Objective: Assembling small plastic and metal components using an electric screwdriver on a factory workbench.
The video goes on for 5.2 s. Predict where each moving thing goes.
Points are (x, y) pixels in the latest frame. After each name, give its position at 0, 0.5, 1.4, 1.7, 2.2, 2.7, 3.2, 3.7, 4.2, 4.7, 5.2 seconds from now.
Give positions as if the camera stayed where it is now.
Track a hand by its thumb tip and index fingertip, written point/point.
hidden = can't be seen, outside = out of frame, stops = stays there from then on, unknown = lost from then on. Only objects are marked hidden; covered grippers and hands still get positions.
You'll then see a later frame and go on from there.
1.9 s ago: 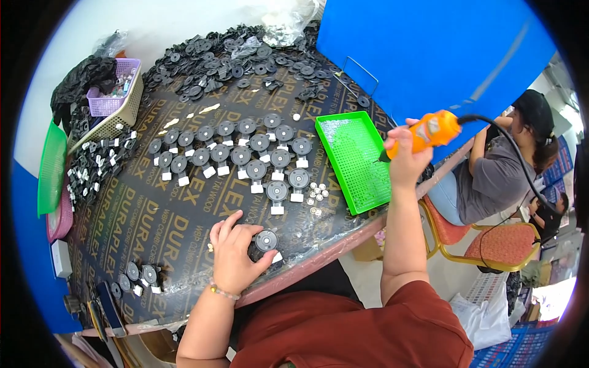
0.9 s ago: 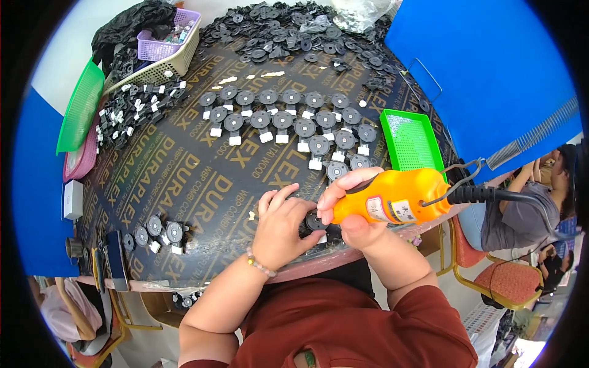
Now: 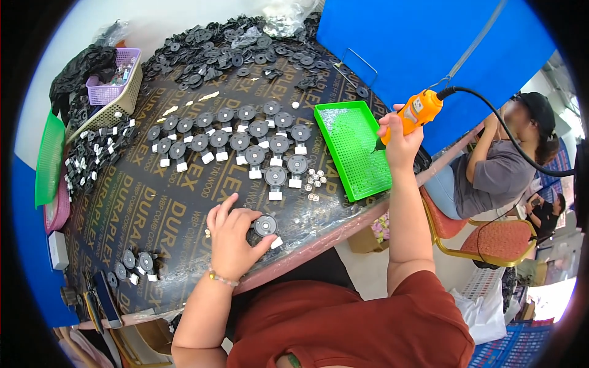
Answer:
orange electric screwdriver: (412, 115) (412, 118) (325, 196) (319, 202) (354, 187) (400, 182) (431, 153) (412, 122) (434, 149) (311, 179) (326, 178)
black round component with white tab: (265, 225) (264, 225) (268, 225) (267, 226) (246, 245) (156, 260) stops
black round component with white tab: (154, 132) (154, 132) (154, 132) (154, 132) (154, 132) (154, 132) (139, 133) (255, 227) (262, 226) stops
left hand: (271, 238)/(259, 219) (269, 237)/(256, 218) (273, 238)/(267, 213) (275, 238)/(268, 214) (250, 248)/(239, 230) (143, 156)/(137, 148) (147, 144)/(140, 126) (258, 240)/(252, 217) (267, 239)/(257, 217) (270, 240)/(261, 215) (270, 238)/(261, 215)
right hand: (390, 114)/(396, 107) (390, 116)/(397, 110) (308, 236)/(283, 191) (293, 244)/(277, 198) (356, 212)/(324, 161) (398, 199)/(384, 151) (417, 160)/(415, 130) (391, 122)/(394, 114) (426, 158)/(409, 123) (282, 222)/(269, 175) (294, 211)/(284, 167)

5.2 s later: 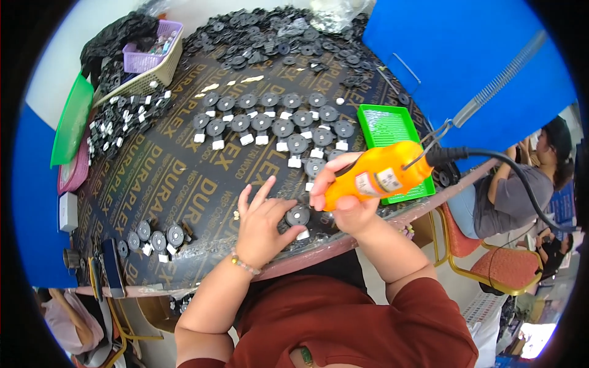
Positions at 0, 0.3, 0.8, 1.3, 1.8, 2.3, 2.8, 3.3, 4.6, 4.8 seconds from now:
orange electric screwdriver: (377, 176) (454, 137) (453, 140) (457, 173) (358, 175) (359, 181) (360, 185) (360, 187) (448, 140) (454, 136)
black round component with white tab: (297, 215) (295, 214) (294, 214) (298, 215) (300, 215) (301, 215) (301, 215) hidden (336, 211) (336, 211)
right hand: (343, 204)/(336, 159) (432, 134)/(438, 124) (436, 132)/(440, 127) (450, 185)/(435, 142) (326, 204)/(314, 163) (331, 215)/(318, 168) (328, 218)/(316, 168) (331, 224)/(316, 173) unknown

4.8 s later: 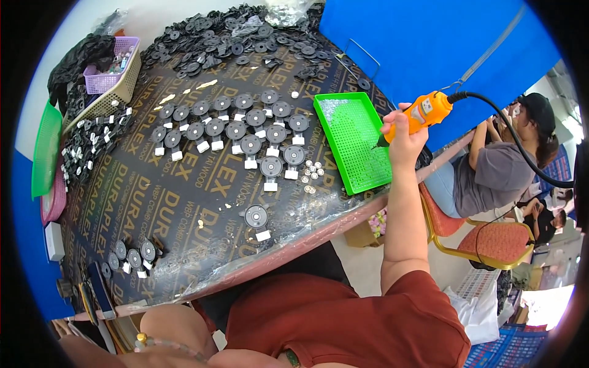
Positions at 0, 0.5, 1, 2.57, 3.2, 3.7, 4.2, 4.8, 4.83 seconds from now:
orange electric screwdriver: (418, 116) (427, 120) (369, 178) (417, 116) (373, 191) (313, 198) (332, 204) (337, 207) (337, 206)
right hand: (401, 112)/(401, 105) (407, 115)/(410, 107) (342, 223)/(317, 163) (401, 111)/(401, 104) (362, 225)/(331, 169) (288, 241)/(265, 188) (318, 245)/(282, 187) (325, 245)/(287, 185) (325, 245)/(287, 185)

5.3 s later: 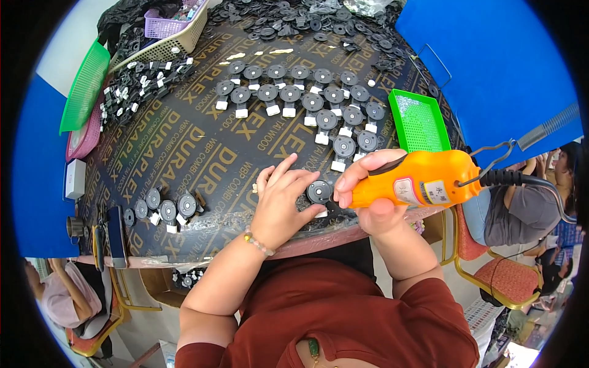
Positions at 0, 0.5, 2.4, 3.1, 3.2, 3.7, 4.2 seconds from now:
orange electric screwdriver: (411, 181) (385, 168) (422, 161) (464, 199) (463, 198) (466, 184) (494, 134)
black round component with white tab: (319, 192) (316, 191) (315, 204) (186, 196) (173, 197) stops
black round component with white tab: (240, 95) (240, 95) (240, 95) (240, 95) (240, 95) (241, 97) (253, 148)
left hand: (319, 211)/(317, 175) (317, 205)/(317, 179) (333, 272)/(337, 252) (195, 206)/(182, 167) (177, 200)/(156, 156) (240, 106)/(239, 97) (247, 160)/(249, 137)
right hand: (386, 212)/(367, 160) (348, 202)/(337, 157) (512, 241)/(507, 197) (454, 227)/(437, 157) (451, 229)/(436, 169) (445, 203)/(436, 166) (474, 126)/(478, 121)

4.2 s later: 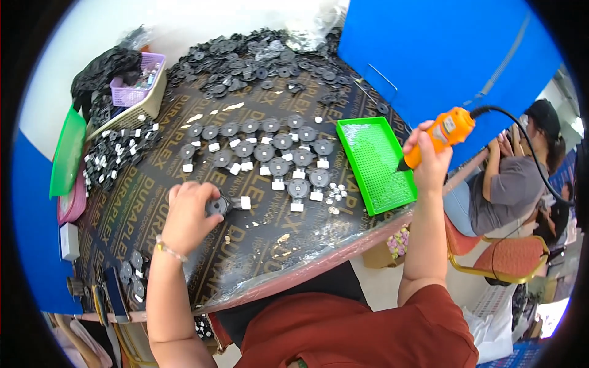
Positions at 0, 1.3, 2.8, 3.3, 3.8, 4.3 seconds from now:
orange electric screwdriver: (438, 136) (386, 163) (386, 163) (441, 188) (418, 187) (417, 187)
black round component with white tab: (217, 206) (247, 211) (236, 213) (253, 219) stops
left hand: (216, 216)/(213, 197) (251, 219)/(247, 199) (245, 222)/(233, 200) (259, 231)/(252, 208) (256, 230)/(256, 203) (265, 228)/(253, 204)
right hand: (419, 134)/(423, 128) (303, 245)/(297, 239) (284, 202)/(282, 193) (434, 189)/(443, 144) (414, 199)/(409, 154) (413, 198)/(408, 155)

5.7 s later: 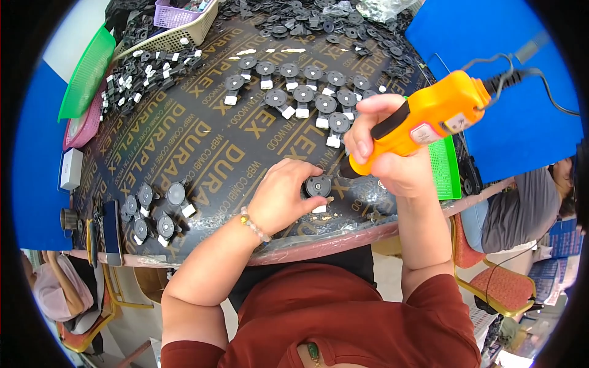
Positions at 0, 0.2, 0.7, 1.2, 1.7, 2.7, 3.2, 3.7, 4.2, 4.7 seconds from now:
orange electric screwdriver: (419, 124) (413, 131) (406, 130) (403, 148) (480, 150) (490, 158) (429, 171) (406, 164) (491, 159) (487, 162)
right hand: (375, 163)/(367, 117) (373, 162)/(365, 118) (369, 143)/(364, 117) (339, 167)/(349, 143) (462, 140)/(455, 122) (476, 146)/(476, 144) (383, 197)/(376, 147) (354, 189)/(354, 151) (477, 145)/(475, 136) (474, 150)/(474, 146)

